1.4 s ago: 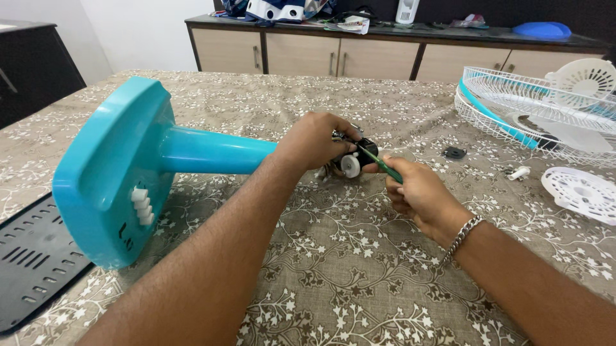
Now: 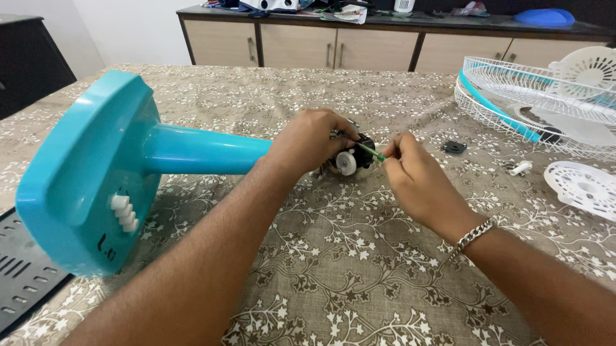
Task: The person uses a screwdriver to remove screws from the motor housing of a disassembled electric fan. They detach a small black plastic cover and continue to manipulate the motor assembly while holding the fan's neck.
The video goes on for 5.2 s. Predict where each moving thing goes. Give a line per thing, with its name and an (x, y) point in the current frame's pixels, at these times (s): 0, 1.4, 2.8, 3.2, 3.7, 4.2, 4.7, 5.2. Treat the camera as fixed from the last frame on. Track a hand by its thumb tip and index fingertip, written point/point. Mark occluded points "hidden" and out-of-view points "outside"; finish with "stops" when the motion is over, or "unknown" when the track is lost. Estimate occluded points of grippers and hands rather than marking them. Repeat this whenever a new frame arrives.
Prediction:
right hand: (391, 161)/(392, 159) (389, 153)/(393, 151) (388, 155)/(382, 178) (379, 155)/(374, 159) (379, 157)/(374, 159) (370, 165)/(377, 159) (371, 161)/(387, 149) (377, 153)/(387, 151)

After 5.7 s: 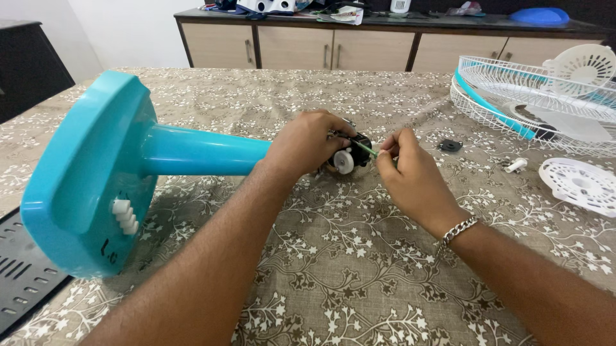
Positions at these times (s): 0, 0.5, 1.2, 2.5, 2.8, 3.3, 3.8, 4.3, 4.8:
green-handled screwdriver: (374, 154) (376, 157) (371, 157) (373, 152) (405, 129) (394, 140) (391, 149) (392, 148) (406, 146)
left hand: (348, 145)/(352, 134) (347, 146)/(351, 136) (346, 141)/(348, 137) (347, 142)/(350, 135) (351, 142)/(349, 135) (347, 141)/(348, 134) (351, 141)/(347, 132) (353, 140)/(354, 133) (385, 153)/(384, 144)
right hand: (380, 157)/(386, 157) (375, 161)/(377, 154) (380, 152)/(384, 157) (378, 150)/(370, 152) (405, 134)/(393, 148) (393, 144)/(391, 162) (378, 156)/(375, 161) (380, 152)/(376, 162) (393, 149)/(388, 159)

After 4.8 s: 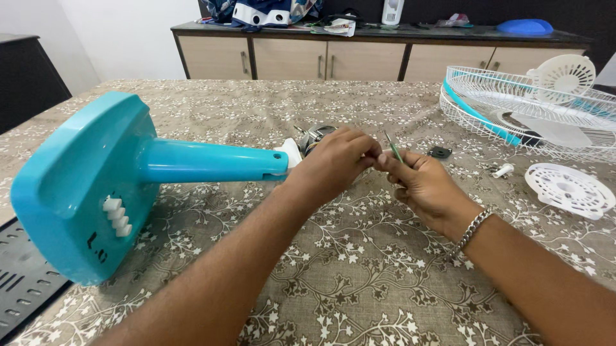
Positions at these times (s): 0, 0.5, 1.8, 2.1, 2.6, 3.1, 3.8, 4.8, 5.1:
green-handled screwdriver: (396, 153) (469, 149) (378, 149) (378, 151) (392, 141) (392, 138) (397, 130) (320, 138) (322, 167)
turquoise fan body with motor: (152, 161) (152, 163) (157, 155) (164, 115) (162, 131) (173, 127) (180, 115) stops
left hand: (376, 159)/(375, 151) (343, 156)/(345, 148) (242, 145)/(240, 158) (244, 131)/(235, 133) (256, 140)/(243, 137) (252, 150)/(247, 138) (253, 131)/(255, 132) (262, 143)/(262, 144) (267, 148)/(263, 139)
right hand: (384, 156)/(378, 165) (451, 161)/(457, 157) (343, 158)/(366, 163) (346, 157)/(366, 162) (365, 142)/(382, 148) (364, 144)/(378, 150) (368, 145)/(390, 142) (333, 147)/(332, 144) (324, 156)/(318, 181)

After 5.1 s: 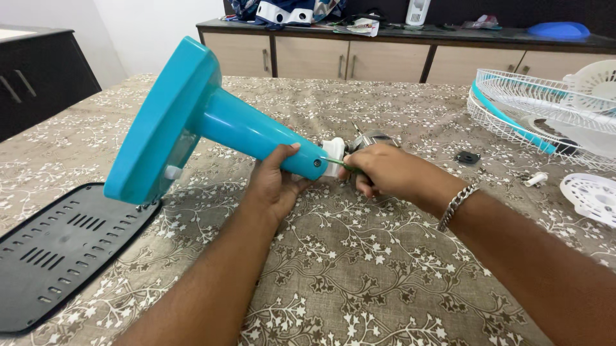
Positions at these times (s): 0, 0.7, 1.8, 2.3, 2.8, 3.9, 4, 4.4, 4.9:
green-handled screwdriver: (348, 167) (348, 176) (332, 153) (325, 144) (332, 129) (332, 134) (330, 132) (333, 138) (335, 131)
turquoise fan body with motor: (210, 113) (213, 109) (212, 119) (210, 118) (214, 120) (214, 117) (214, 117) (214, 118) (207, 126)
left hand: (294, 146)/(289, 137) (300, 145)/(286, 134) (294, 147)/(284, 137) (293, 146)/(291, 145) (300, 147)/(294, 142) (296, 140)/(293, 138) (296, 139)/(293, 137) (296, 139)/(293, 137) (300, 145)/(301, 146)
right hand: (351, 157)/(343, 182) (352, 168)/(342, 188) (341, 157)/(346, 144) (314, 157)/(320, 137) (325, 132)/(328, 109) (323, 134)/(325, 111) (324, 133)/(325, 115) (320, 145)/(322, 130) (331, 136)/(329, 111)

